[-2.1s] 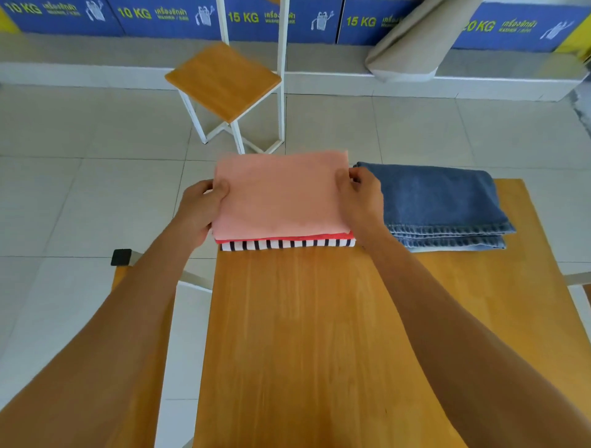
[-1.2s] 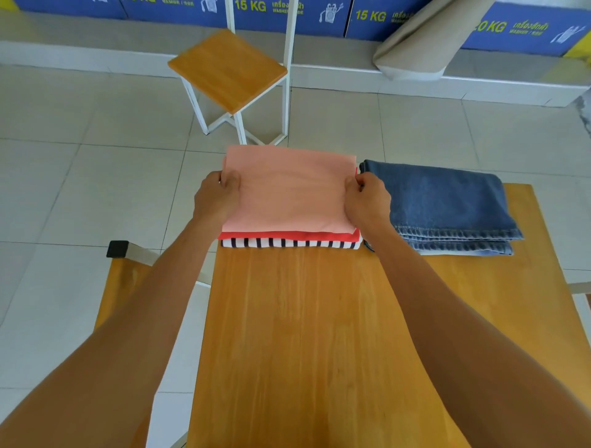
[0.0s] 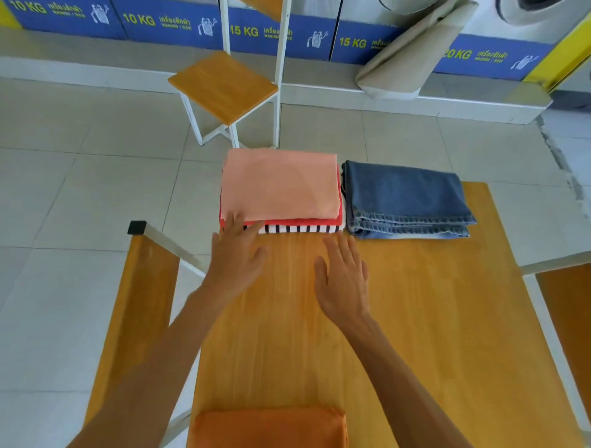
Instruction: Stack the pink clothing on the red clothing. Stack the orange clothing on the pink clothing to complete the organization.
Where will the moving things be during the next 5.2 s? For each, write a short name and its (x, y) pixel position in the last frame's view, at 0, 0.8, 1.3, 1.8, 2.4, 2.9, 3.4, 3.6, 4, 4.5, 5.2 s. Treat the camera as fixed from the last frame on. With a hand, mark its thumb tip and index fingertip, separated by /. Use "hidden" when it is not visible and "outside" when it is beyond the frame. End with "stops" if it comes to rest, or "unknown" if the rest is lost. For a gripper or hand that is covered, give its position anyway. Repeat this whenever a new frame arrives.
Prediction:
folded orange clothing: (270, 431) outside outside outside outside (334, 425) (322, 428) (310, 439) outside outside (279, 214)
left hand: (265, 241)/(263, 217) (213, 447)/(203, 423) outside outside outside/(245, 425) (293, 372)/(285, 357) (324, 382)/(299, 333) (285, 421)/(245, 380) outside (264, 434)/(240, 420) (219, 183)/(221, 186)
right hand: (320, 258)/(326, 237) (343, 427)/(349, 399) outside outside/(363, 440) (354, 390)/(352, 382) (390, 377)/(390, 367) outside (375, 428)/(375, 418) outside/(382, 431) (356, 437)/(366, 417) (336, 196)/(344, 204)

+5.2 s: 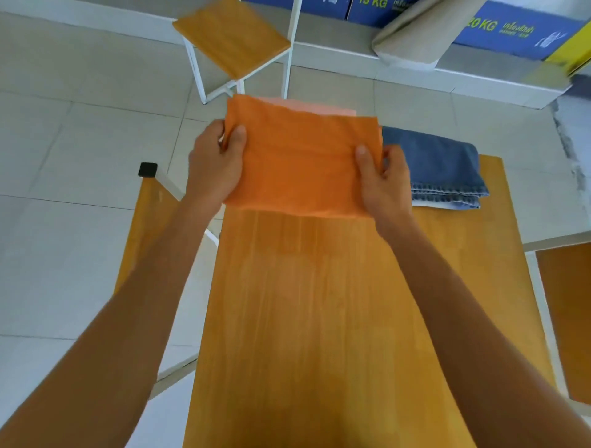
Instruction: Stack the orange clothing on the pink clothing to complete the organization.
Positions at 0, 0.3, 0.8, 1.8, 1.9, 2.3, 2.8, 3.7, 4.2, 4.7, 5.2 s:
folded orange clothing: (302, 160) (295, 128) (296, 129) (298, 131) (298, 131) (298, 131) (298, 131) (296, 133) (297, 131) (298, 129) (298, 124)
left hand: (241, 122)/(239, 129) (248, 105)/(246, 110) (248, 104)/(243, 109) (278, 119)/(269, 98) (278, 116)/(270, 97) (284, 121)/(275, 99) (280, 91)/(271, 77) (258, 108)/(235, 94) (240, 105)/(242, 115) (246, 82)/(242, 91) (232, 89)/(227, 113)
right hand: (360, 148)/(366, 159) (350, 108)/(355, 116) (348, 122)/(352, 132) (313, 124)/(327, 104) (331, 120)/(345, 104) (298, 127)/(306, 102) (320, 91)/(326, 73) (339, 121)/(357, 132) (360, 124)/(348, 137) (358, 102)/(356, 110) (349, 121)/(357, 151)

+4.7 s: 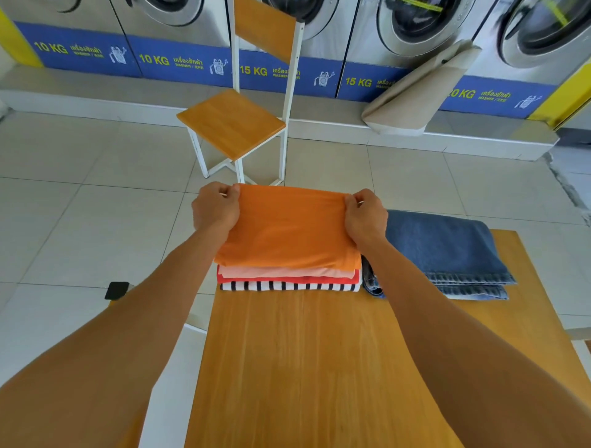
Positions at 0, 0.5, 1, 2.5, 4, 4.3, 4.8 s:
folded orange clothing: (290, 227) (288, 227) (290, 228) (292, 241) stops
left hand: (234, 181)/(230, 188) (218, 192)/(213, 214) (216, 213)/(213, 230) (288, 217)/(278, 189) (267, 226)/(256, 206) (267, 228)/(256, 206) (230, 229)/(235, 241)
right hand: (353, 193)/(352, 199) (345, 217)/(356, 246) (359, 220)/(364, 246) (301, 211)/(310, 190) (310, 228)/(328, 208) (309, 230)/(328, 209) (368, 255)/(388, 234)

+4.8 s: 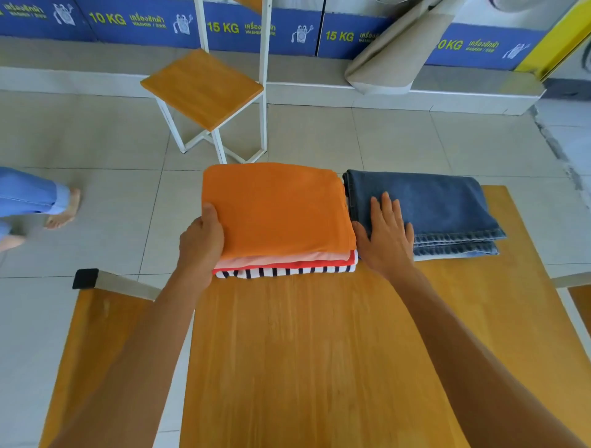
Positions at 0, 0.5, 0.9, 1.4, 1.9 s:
left hand: (208, 203)/(215, 216) (209, 194)/(205, 203) (214, 195)/(220, 202) (264, 185)/(261, 163) (256, 175)/(247, 155)
right hand: (358, 220)/(378, 197) (363, 198)/(363, 201) (334, 192)/(332, 197) (292, 187)/(295, 160) (285, 184)/(295, 161)

